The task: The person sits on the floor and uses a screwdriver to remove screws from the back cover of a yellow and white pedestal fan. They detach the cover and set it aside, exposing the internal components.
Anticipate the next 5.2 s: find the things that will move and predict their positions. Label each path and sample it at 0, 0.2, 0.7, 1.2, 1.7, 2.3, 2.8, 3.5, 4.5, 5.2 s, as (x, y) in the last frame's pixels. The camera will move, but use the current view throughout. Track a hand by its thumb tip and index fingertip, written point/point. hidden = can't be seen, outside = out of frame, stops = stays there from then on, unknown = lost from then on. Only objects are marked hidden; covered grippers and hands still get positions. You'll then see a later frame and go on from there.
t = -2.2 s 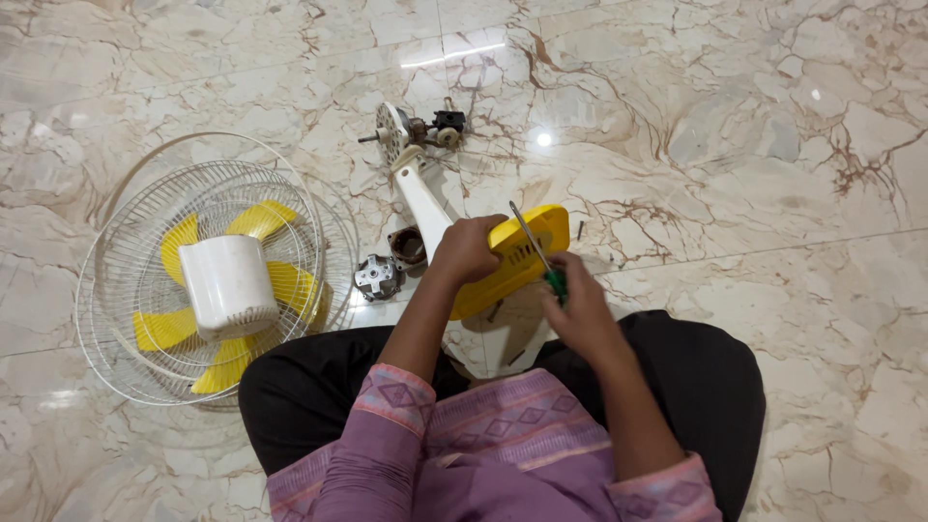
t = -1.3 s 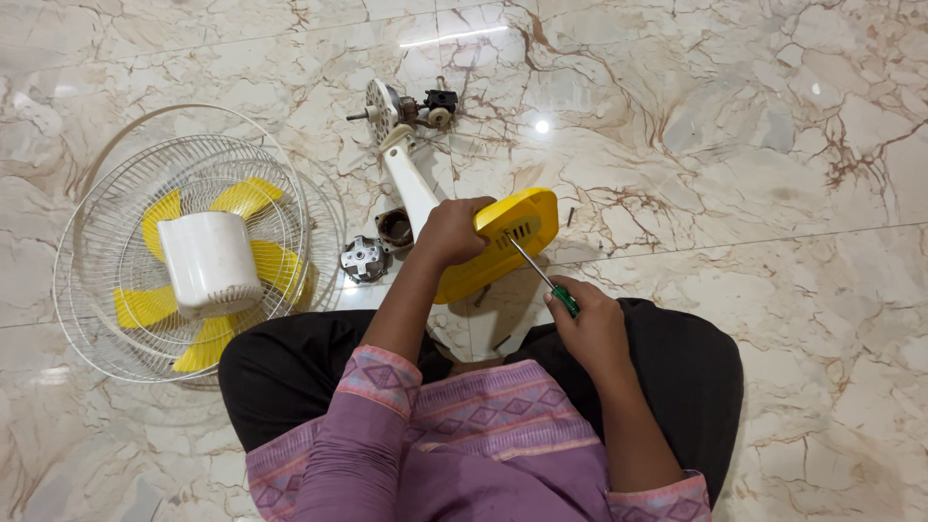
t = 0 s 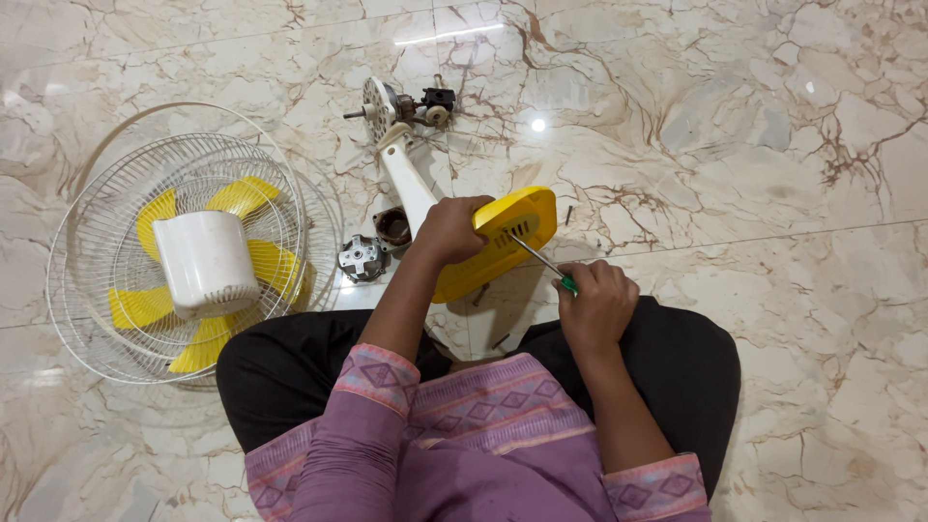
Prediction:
green-handled screwdriver: (552, 268) (546, 273) (541, 276) (546, 270) (529, 276) (534, 243) (522, 246) (530, 239) (537, 240) (541, 241)
right hand: (556, 282)/(563, 271) (538, 281)/(553, 271) (541, 290)/(543, 273) (552, 285)/(549, 270) (525, 283)/(528, 272) (505, 235)/(512, 235) (510, 238)/(518, 237) (511, 235)/(518, 229) (511, 234)/(517, 230) (509, 237)/(521, 236)

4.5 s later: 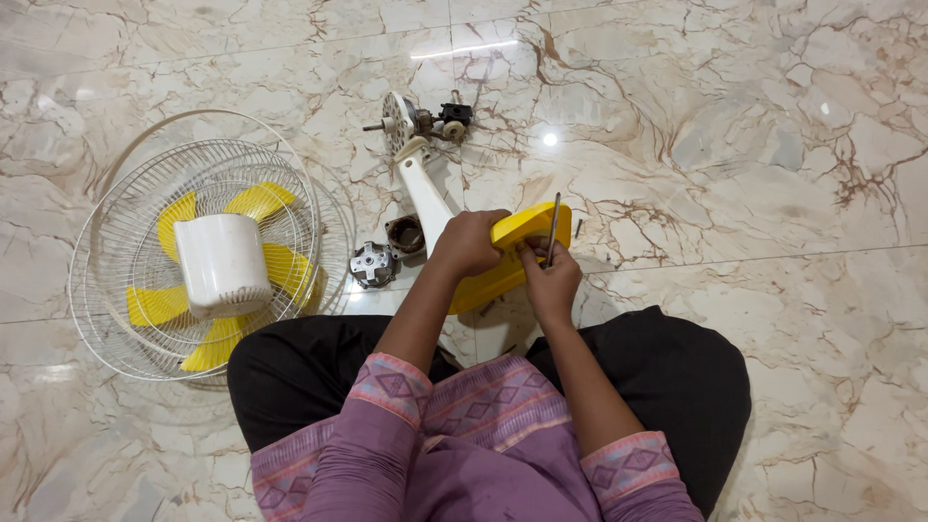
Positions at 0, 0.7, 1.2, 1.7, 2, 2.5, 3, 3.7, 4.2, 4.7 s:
green-handled screwdriver: (550, 252) (553, 253) (552, 255) (553, 255) (552, 257) (553, 260) (621, 273) (673, 302) (723, 319) (714, 316)
long dark screw: (510, 348) (510, 348) (510, 348) (510, 348) (510, 348) (510, 348) (510, 348) hidden hidden (594, 287)
left hand: (494, 252)/(512, 217) (499, 254)/(511, 218) (494, 253)/(513, 218) (494, 254)/(512, 218) (496, 253)/(511, 218) (494, 254)/(512, 220) (496, 257)/(514, 224) (514, 361)/(528, 337) (536, 328)/(539, 324) (574, 308)/(577, 294)
right hand: (524, 245)/(530, 242) (522, 248)/(534, 248) (521, 244)/(532, 244) (524, 252)/(536, 247) (521, 247)/(532, 246) (525, 255)/(534, 252) (598, 273)/(613, 247) (661, 288)/(665, 277) (737, 306)/(733, 291) (722, 306)/(721, 289)

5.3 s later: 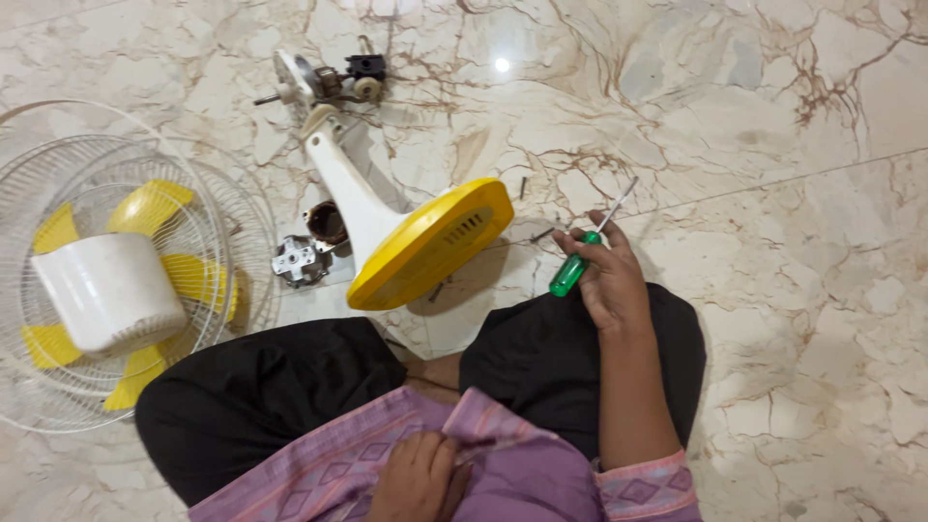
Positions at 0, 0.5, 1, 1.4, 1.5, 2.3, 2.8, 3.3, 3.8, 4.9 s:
green-handled screwdriver: (592, 239) (563, 248) (524, 277) (519, 275) (517, 276) (516, 274) (516, 276) (514, 269) (514, 266) (522, 260)
yellow and white fan stand: (413, 235) (413, 235) (413, 235) (413, 235) (413, 235) (431, 227) (431, 223) (434, 211) stops
left hand: (469, 469)/(455, 441) (496, 457)/(477, 428) (506, 417)/(487, 412) (483, 347)/(468, 351) (477, 329)/(465, 331) (415, 221)/(419, 195) (418, 216)/(426, 187) (434, 187)/(440, 170) (451, 163)/(452, 154) (445, 173)/(448, 161)
right hand: (581, 248)/(593, 215) (554, 259)/(554, 233) (526, 292)/(533, 277) (520, 287)/(527, 270) (521, 287)/(526, 270) (518, 286)/(522, 269) (518, 287)/(523, 271) (516, 282)/(522, 265) (514, 279)/(521, 264) (516, 265)/(537, 273)

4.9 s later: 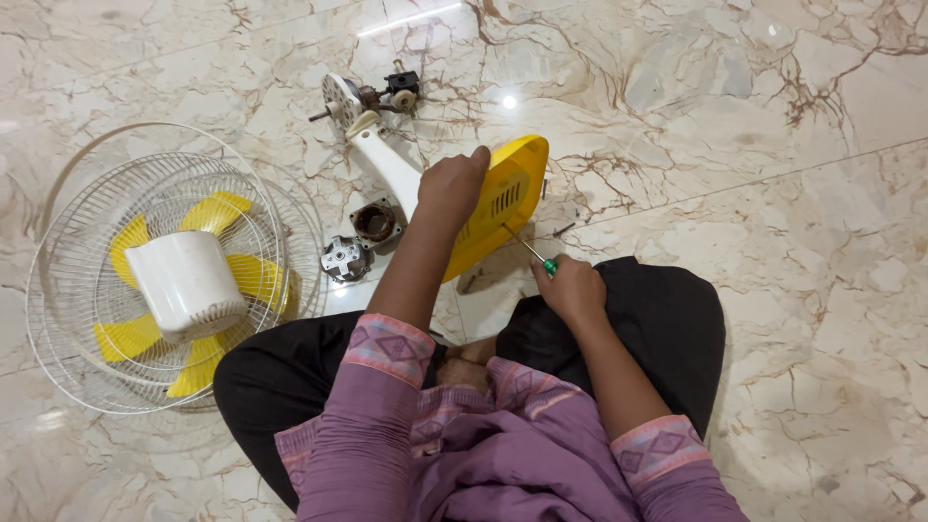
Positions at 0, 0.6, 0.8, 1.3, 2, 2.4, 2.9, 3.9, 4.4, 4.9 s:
right hand: (537, 264)/(556, 272) (546, 261)/(559, 255) (542, 266)/(558, 249) (546, 275)/(545, 279) (559, 260)/(556, 253) (546, 266)/(556, 264) (541, 275)/(554, 267) (549, 269)/(558, 264) (546, 267)/(548, 269) (554, 265)/(550, 254)

